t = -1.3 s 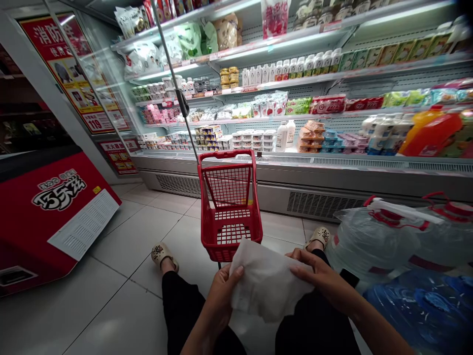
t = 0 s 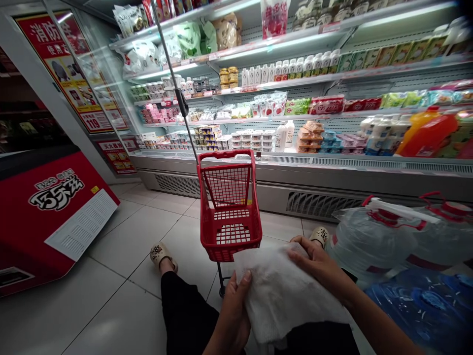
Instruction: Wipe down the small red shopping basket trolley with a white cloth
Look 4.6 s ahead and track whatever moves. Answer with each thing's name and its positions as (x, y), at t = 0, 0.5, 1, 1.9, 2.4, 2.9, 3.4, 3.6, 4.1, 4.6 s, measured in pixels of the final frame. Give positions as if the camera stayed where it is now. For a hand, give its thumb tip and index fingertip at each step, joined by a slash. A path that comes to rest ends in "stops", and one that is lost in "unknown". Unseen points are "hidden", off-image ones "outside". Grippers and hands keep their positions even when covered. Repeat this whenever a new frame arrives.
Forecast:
white cloth: (285, 293) (269, 284) (268, 285) (266, 287) (248, 258) (237, 242) (262, 232) (244, 260) (268, 222) (277, 232)
small red shopping trolley: (229, 211) (229, 211) (229, 211) (229, 211) (229, 211) (230, 209) (232, 208) (233, 207) (234, 209) (239, 212)
left hand: (251, 271)/(254, 262) (251, 269)/(242, 252) unknown
right hand: (289, 250)/(289, 252) (293, 255)/(289, 236) (276, 274)/(260, 270) (286, 281)/(265, 286) unknown

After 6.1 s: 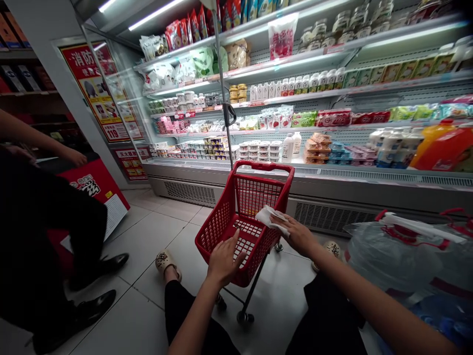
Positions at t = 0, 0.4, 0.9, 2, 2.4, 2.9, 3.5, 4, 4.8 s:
white cloth: (270, 218) (266, 224) (283, 202) (256, 238) (275, 207) (258, 239) (249, 259) (273, 241) (276, 260)
small red shopping trolley: (245, 225) (244, 225) (245, 225) (247, 225) (246, 227) (249, 227) (250, 234) (252, 234) (257, 224)
left hand: (245, 252)/(239, 229) (251, 264)/(242, 235) (253, 267)/(246, 238) (254, 270)/(246, 239) (253, 273)/(245, 240) (254, 272)/(244, 238) (249, 293)/(240, 247) (265, 298)/(257, 248) (261, 265)/(248, 234)
right hand: (280, 231)/(268, 220) (274, 234)/(260, 228) (287, 204)/(284, 201) (266, 253)/(252, 247) (282, 218)/(270, 212) (267, 253)/(252, 243) (262, 275)/(243, 267) (280, 258)/(266, 248) (286, 278)/(269, 262)

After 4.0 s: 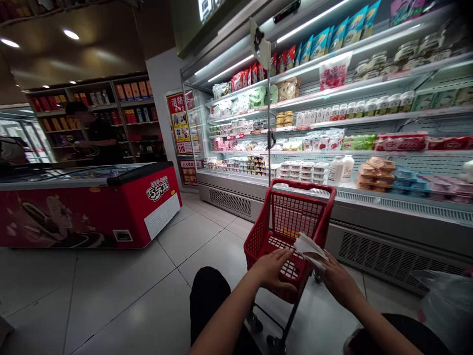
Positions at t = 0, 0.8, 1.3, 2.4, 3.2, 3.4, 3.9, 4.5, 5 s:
white cloth: (309, 249) (311, 267) (323, 260) (310, 261) (288, 242) (308, 246) (291, 239) (318, 253) (283, 261)
small red shopping trolley: (288, 237) (294, 231) (284, 231) (273, 232) (276, 234) (276, 235) (275, 233) stops
left hand: (296, 294)/(292, 250) (295, 270)/(284, 238) (280, 268)/(284, 249) (294, 274)/(297, 242) (282, 254)/(287, 227) (275, 245)/(278, 224) (270, 242)/(266, 225) (259, 225)/(253, 207) (261, 228)/(254, 213)
right hand: (315, 267)/(301, 254) (320, 288)/(303, 266) (322, 274)/(316, 260) (313, 280)/(304, 260) (287, 255)/(281, 239) (308, 259)/(303, 244) (292, 250)/(286, 237) (321, 267)/(311, 251) (295, 283)/(280, 266)

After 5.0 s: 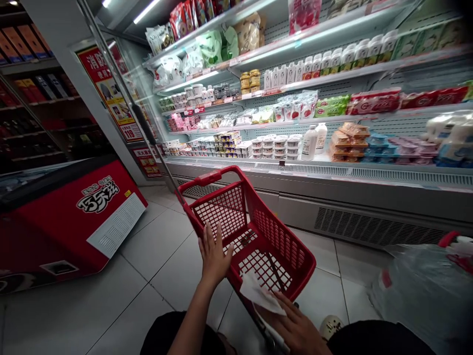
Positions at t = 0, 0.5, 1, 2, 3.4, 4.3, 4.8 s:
white cloth: (260, 295) (262, 243) (263, 212) (271, 204) (299, 183) (284, 187) (244, 248)
small red shopping trolley: (248, 242) (243, 233) (241, 228) (239, 223) (238, 225) (236, 223) (235, 221)
left hand: (230, 243)/(220, 224) (251, 264)/(244, 240) (257, 278)/(251, 247) (242, 261)/(232, 237) (242, 261)/(242, 238) (240, 255)/(235, 231) (246, 252)/(236, 227)

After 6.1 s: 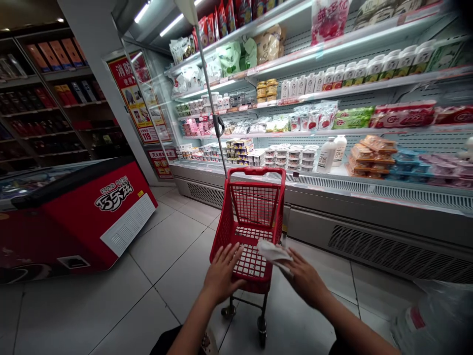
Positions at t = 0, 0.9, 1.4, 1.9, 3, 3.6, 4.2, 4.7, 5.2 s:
white cloth: (273, 253) (273, 261) (302, 269) (294, 257) (283, 244) (237, 241) (269, 239) (264, 237) (235, 237)
small red shopping trolley: (249, 232) (259, 226) (268, 229) (256, 229) (238, 240) (244, 237) stops
left hand: (246, 280)/(244, 248) (268, 281)/(267, 247) (255, 256)/(260, 234) (251, 259)/(252, 233) (210, 255)/(212, 233) (218, 255)/(219, 229) (220, 257)/(223, 230) stops
right hand: (281, 270)/(268, 258) (280, 285)/(269, 267) (302, 298)/(297, 274) (296, 283)/(286, 263) (284, 268)/(273, 251) (237, 260)/(232, 243) (274, 260)/(263, 246) (266, 254)/(259, 240) (236, 254)/(229, 239)

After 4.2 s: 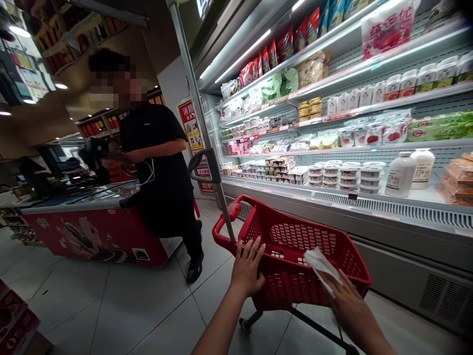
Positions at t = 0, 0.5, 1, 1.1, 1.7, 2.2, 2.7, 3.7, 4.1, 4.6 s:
white cloth: (321, 266) (314, 262) (279, 255) (281, 255) (355, 266) (304, 276) (323, 305) (314, 305) (313, 243) (306, 284)
small red shopping trolley: (290, 256) (291, 256) (292, 255) (293, 255) (288, 250) (289, 247) (286, 250) (278, 253) (281, 258) (290, 262)
left hand: (263, 273)/(267, 244) (268, 275)/(270, 245) (266, 275)/(269, 247) (266, 275)/(270, 247) (272, 266)/(272, 244) (292, 270)/(283, 248) (301, 284)/(288, 254) (295, 286)/(288, 261) (298, 310)/(288, 273) (292, 308)/(285, 274)
right hand: (329, 294)/(314, 272) (317, 283)/(307, 264) (280, 274)/(272, 256) (283, 275)/(275, 257) (357, 282)/(349, 266) (313, 303)/(299, 279) (331, 324)/(311, 297) (327, 325)/(303, 306) (322, 255)/(308, 245) (327, 294)/(304, 285)

